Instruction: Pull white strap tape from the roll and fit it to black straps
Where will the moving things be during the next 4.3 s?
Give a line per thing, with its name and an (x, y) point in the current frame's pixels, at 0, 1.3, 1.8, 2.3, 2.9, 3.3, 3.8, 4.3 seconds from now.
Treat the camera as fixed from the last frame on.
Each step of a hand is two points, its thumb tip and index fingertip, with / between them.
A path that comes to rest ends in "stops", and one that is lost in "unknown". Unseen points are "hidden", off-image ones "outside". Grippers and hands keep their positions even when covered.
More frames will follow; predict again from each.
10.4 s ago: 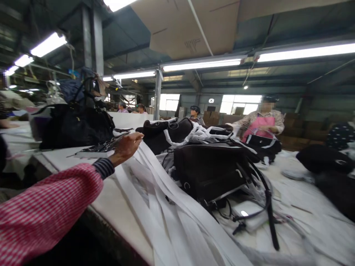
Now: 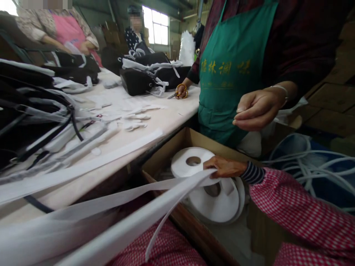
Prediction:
white tape strip: (150, 211) hidden hidden (157, 169) (152, 170) (139, 173) (131, 196) (108, 226)

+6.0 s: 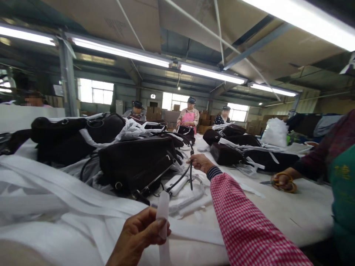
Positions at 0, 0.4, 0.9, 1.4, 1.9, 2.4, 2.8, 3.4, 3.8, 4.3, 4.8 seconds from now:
white tape strip: (163, 222) outside outside outside outside outside outside hidden hidden hidden outside
black strap with buckle: (190, 166) (190, 148) (126, 147) (30, 187) (25, 216) (15, 235) hidden outside hidden outside (95, 237)
left hand: (168, 217)/(165, 225) outside outside outside outside outside outside outside unknown
right hand: (188, 157)/(190, 159) (188, 127)/(191, 126) (77, 72)/(118, 99) unknown

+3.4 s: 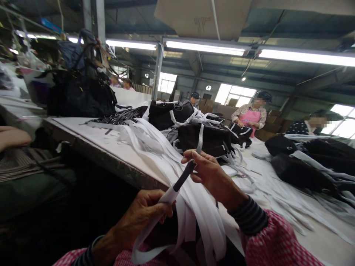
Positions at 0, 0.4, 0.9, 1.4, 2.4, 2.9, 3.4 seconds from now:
white tape strip: (158, 211) (156, 220) (161, 211) (177, 206) (196, 197) (163, 179) (148, 194)
black strap with buckle: (186, 174) (186, 172) (190, 164) (204, 162) (212, 163) (191, 131) (167, 136)
left hand: (170, 208)/(172, 212) (172, 211)/(175, 210) (178, 202)/(179, 206) (193, 192)/(194, 194) (207, 191)/(203, 196) (181, 148)/(177, 158) (162, 162)/(167, 169)
right hand: (191, 154)/(185, 157) (187, 163)/(184, 165) (185, 170)/(185, 168) (201, 157)/(198, 162) (218, 150)/(211, 154) (186, 136)/(185, 142) (160, 133)/(155, 147)

